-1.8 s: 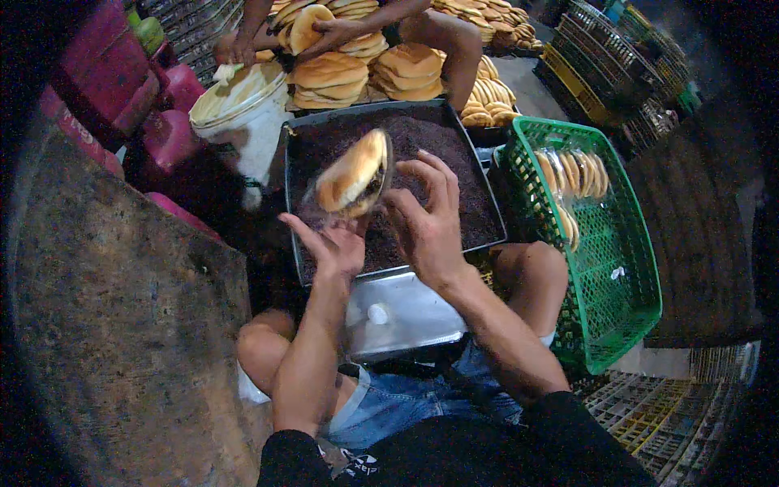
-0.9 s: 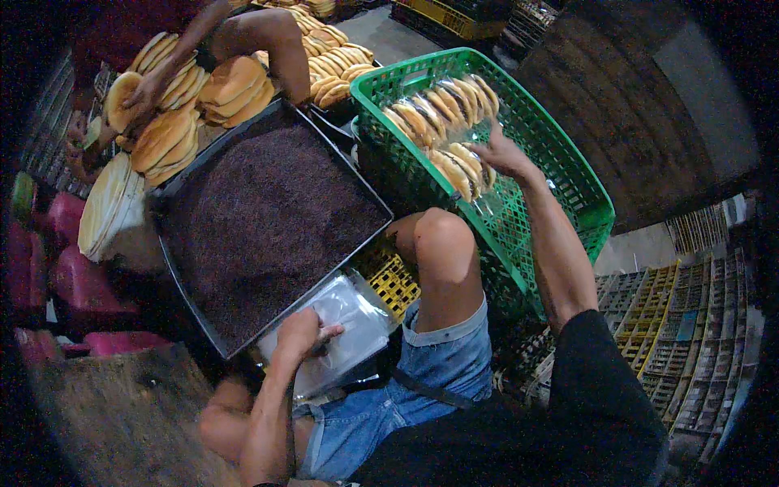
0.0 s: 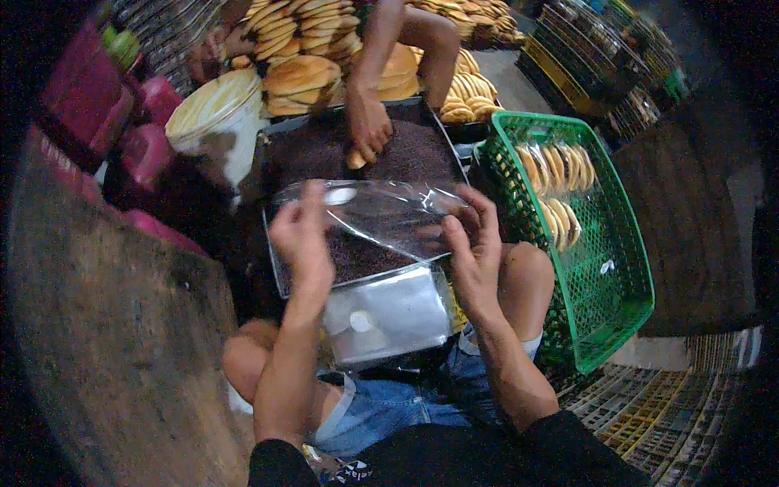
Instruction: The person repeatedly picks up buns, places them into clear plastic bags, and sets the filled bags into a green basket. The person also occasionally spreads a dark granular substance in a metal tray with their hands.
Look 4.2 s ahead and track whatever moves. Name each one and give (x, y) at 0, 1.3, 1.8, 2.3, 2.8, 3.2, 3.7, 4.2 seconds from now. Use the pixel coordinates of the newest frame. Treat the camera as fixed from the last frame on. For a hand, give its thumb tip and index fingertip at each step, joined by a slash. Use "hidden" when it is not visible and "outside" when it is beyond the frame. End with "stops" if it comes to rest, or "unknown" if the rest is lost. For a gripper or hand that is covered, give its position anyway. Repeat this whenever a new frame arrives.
golden filled bun: (359, 155) (435, 216) (378, 198) (371, 215) (582, 222) stops
clear plastic bag: (371, 217) (309, 195) (370, 199) (379, 219) (582, 224) stops
clear plastic bag: (386, 314) (386, 314) (386, 314) (386, 314) (418, 311) (449, 249) (371, 241) (212, 182)
left hand: (312, 186)/(317, 192) (233, 202)/(254, 194) (339, 198)/(328, 173) (345, 212)/(346, 205) (410, 319)/(379, 313) (393, 254)/(396, 280) (331, 203)/(342, 210) (176, 215)/(207, 200)
right hand: (450, 216)/(456, 193) (468, 207)/(468, 187) (416, 187)/(419, 169) (368, 252)/(368, 195) (587, 217)/(599, 206) (429, 257)/(433, 243) (432, 242)/(429, 250) (353, 181)/(397, 162)

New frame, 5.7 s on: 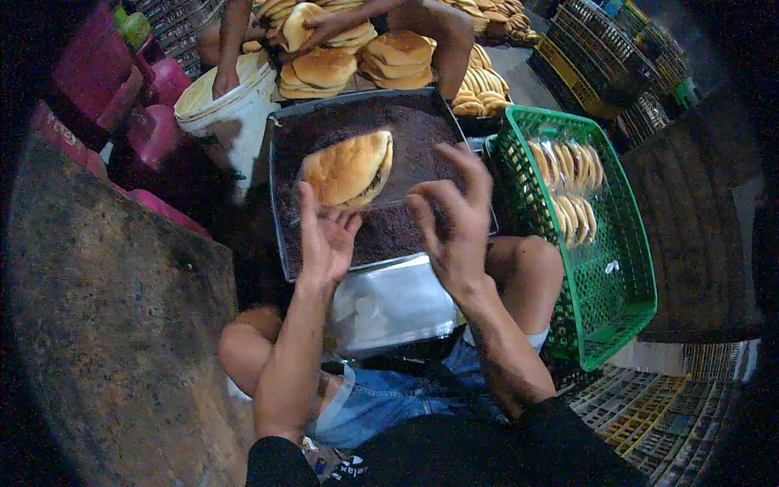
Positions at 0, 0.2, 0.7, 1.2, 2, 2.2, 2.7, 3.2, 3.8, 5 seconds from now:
golden filled bun: (349, 169) (384, 187) (600, 214) (594, 211) (594, 211) (594, 211) (594, 211) (594, 211) (594, 211) hidden
golden filled bun: hidden hidden hidden (375, 127) (375, 127) (386, 126) (435, 204) (394, 194) (447, 150) (601, 208)
clear plastic bag: (359, 177) (402, 191) (601, 215) (594, 213) (594, 213) (594, 213) (594, 213) (594, 213) (594, 213) hidden
clear plastic bag: (389, 304) (389, 304) (405, 302) (405, 304) (283, 169) (274, 170) (343, 173) (386, 193) (446, 150) (601, 210)
clear plastic bag: hidden hidden hidden hidden (387, 304) (387, 304) (387, 304) (387, 304) (387, 304) (387, 213)
left hand: (320, 188)/(333, 178) (343, 194)/(327, 188) (411, 313)/(381, 307) (417, 299)/(392, 304) (210, 158)/(227, 171) (185, 185)/(218, 169) (256, 177)/(282, 170) (336, 195)/(338, 173) (365, 211)/(365, 206) (340, 187)/(350, 190)
right hand: (407, 209)/(429, 163) (393, 233)/(393, 171) (602, 211)/(610, 202) (461, 268)/(476, 232) (367, 158)/(409, 138) (364, 148)/(400, 139) (455, 203)/(459, 188) (433, 188)/(428, 172) (463, 183)/(475, 145) (440, 230)/(436, 236)

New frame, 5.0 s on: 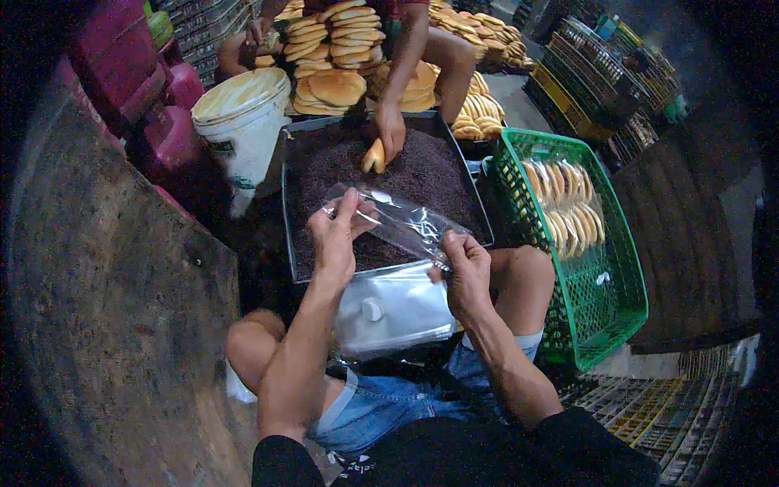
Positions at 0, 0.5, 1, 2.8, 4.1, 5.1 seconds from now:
golden filled bun: (374, 156) (374, 156) (419, 212) (603, 222) stops
golden filled bun: hidden hidden hidden hidden (376, 147) (451, 217)
clear plastic bag: (392, 222) (328, 183) (318, 178) (603, 223) stops
clear plastic bag: (392, 309) (392, 309) (392, 309) (401, 274) (314, 174) (355, 205)
left hand: (352, 193)/(360, 197) (251, 178)/(267, 179) (240, 195)/(260, 183) (423, 273)/(414, 289) (234, 165)/(265, 166) (293, 188)/(309, 181)
right hand: (443, 235)/(439, 241) (360, 191)/(416, 166) (432, 217)/(438, 209) (473, 225)/(474, 201) (361, 175)/(406, 167) (492, 204)/(484, 189)

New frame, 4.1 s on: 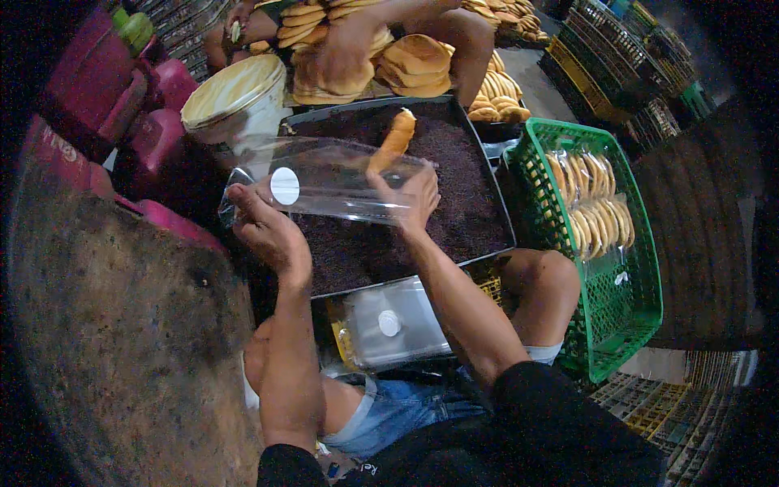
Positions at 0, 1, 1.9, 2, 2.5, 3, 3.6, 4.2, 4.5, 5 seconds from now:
golden filled bun: (392, 141) (477, 228) (444, 203) (535, 193) hidden hidden hidden hidden hidden hidden
clear plastic bag: (323, 180) (371, 208) (446, 204) (543, 196) hidden hidden hidden hidden hidden hidden
clear plastic bag: (396, 323) (396, 323) (396, 323) (396, 323) (425, 320) (444, 229) (340, 187) (316, 181) (332, 190) (292, 184)
left hand: (229, 187)/(266, 178) (301, 201)/(318, 186) (407, 234)/(385, 223) (428, 280)/(407, 280) (436, 308)/(415, 320) (373, 207)/(396, 216) (235, 196)/(265, 182) (225, 197)/(259, 191) (219, 199)/(257, 179) (197, 225)/(224, 203)
right hand: (375, 175)/(425, 162) (522, 217)/(513, 196) (457, 237)/(477, 185) (541, 239)/(565, 193) (561, 269)/(574, 243) (488, 252)/(481, 254) (360, 219)/(387, 187) (505, 227)/(532, 210) (448, 216)/(492, 191) (379, 163)/(412, 148)

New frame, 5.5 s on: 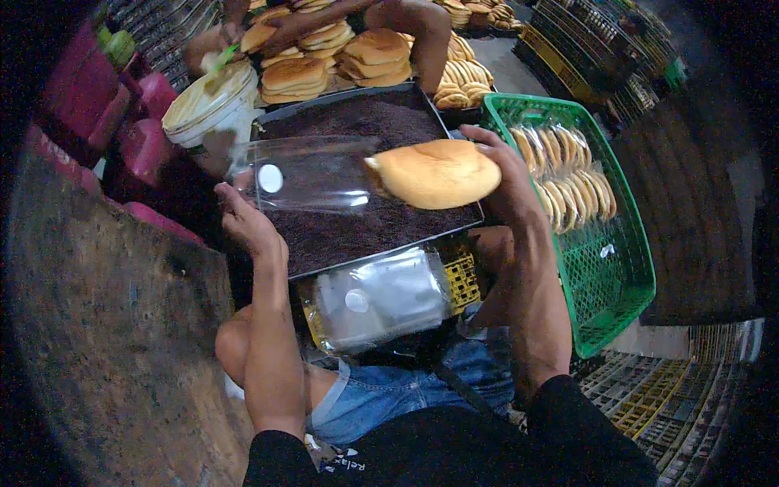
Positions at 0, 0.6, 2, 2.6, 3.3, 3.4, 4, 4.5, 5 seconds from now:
golden filled bun: (435, 173) (322, 167) (569, 261) stops
golden filled bun: hidden hidden hidden (352, 141) (362, 119) (356, 133) (439, 206) (361, 181) (407, 159)
clear plastic bag: (304, 175) (329, 169) (569, 264) stops
clear plastic bag: (380, 298) (380, 298) (413, 200) (340, 177) (254, 167) (247, 181) (322, 187) (355, 184) (395, 168)
left hand: (215, 189)/(240, 169) (295, 179)/(314, 175) (355, 188)/(375, 197) (251, 162)/(276, 156) (172, 193)/(197, 175) (178, 191)/(202, 175) (254, 186)/(271, 182) (313, 187)/(332, 170) (323, 175)/(364, 187)
right hand: (471, 147)/(456, 133) (367, 190)/(388, 143) (457, 231)/(455, 230) (445, 195)/(461, 177) (345, 146)/(380, 134) (371, 148)/(389, 142) (472, 186)/(468, 174) (400, 189)/(411, 161) (388, 213)/(401, 167)

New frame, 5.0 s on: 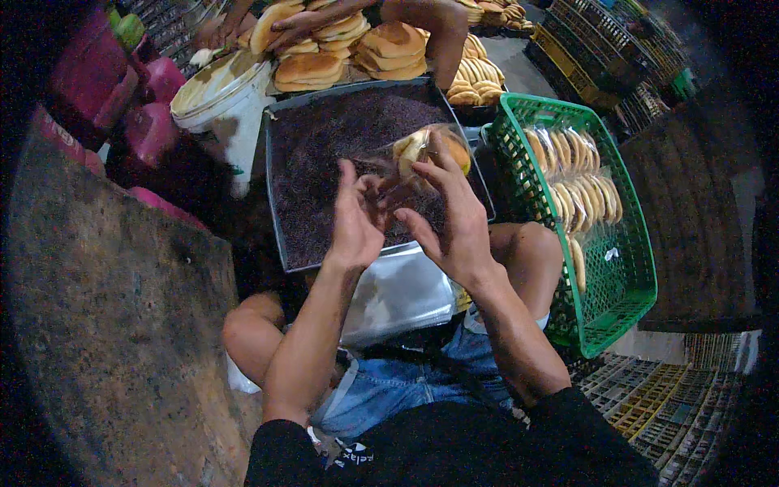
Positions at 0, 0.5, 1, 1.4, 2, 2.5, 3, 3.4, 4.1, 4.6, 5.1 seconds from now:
golden filled bun: (432, 153) (417, 173) (606, 186) (591, 261) stops
golden filled bun: hidden hidden hidden (382, 129) (382, 129) (383, 112) (465, 183) (368, 162) (586, 177) (604, 260) (604, 260)
clear plastic bag: (416, 162) (415, 170) (605, 188) (591, 263) stops
clear plastic bag: (396, 296) (396, 296) (396, 296) (404, 298) (389, 194) (227, 149) (338, 169) (361, 166) (584, 179) (604, 262) (604, 262)
clear plastic bag: hidden hidden hidden hidden (387, 294) (387, 294) (387, 294) (387, 294) (387, 294) (392, 290) (404, 177)
left hand: (342, 165)/(382, 180) (433, 220)/(399, 185) (401, 288)/(367, 289) (413, 277)/(388, 287) (343, 161)/(349, 170) (194, 176)/(217, 164) (266, 154)/(280, 141) (333, 169)/(332, 153) (401, 271)/(374, 279) (404, 295)/(375, 299) (360, 182)/(398, 196)
right hand: (410, 206)/(427, 161) (433, 175)/(436, 137) (597, 209)/(610, 187) (550, 212)/(558, 191) (448, 202)/(440, 211) (363, 140)/(397, 124) (508, 169)/(493, 152) (418, 164)/(420, 147) (586, 214)/(599, 178) (567, 203)/(575, 180) (462, 201)/(458, 198)

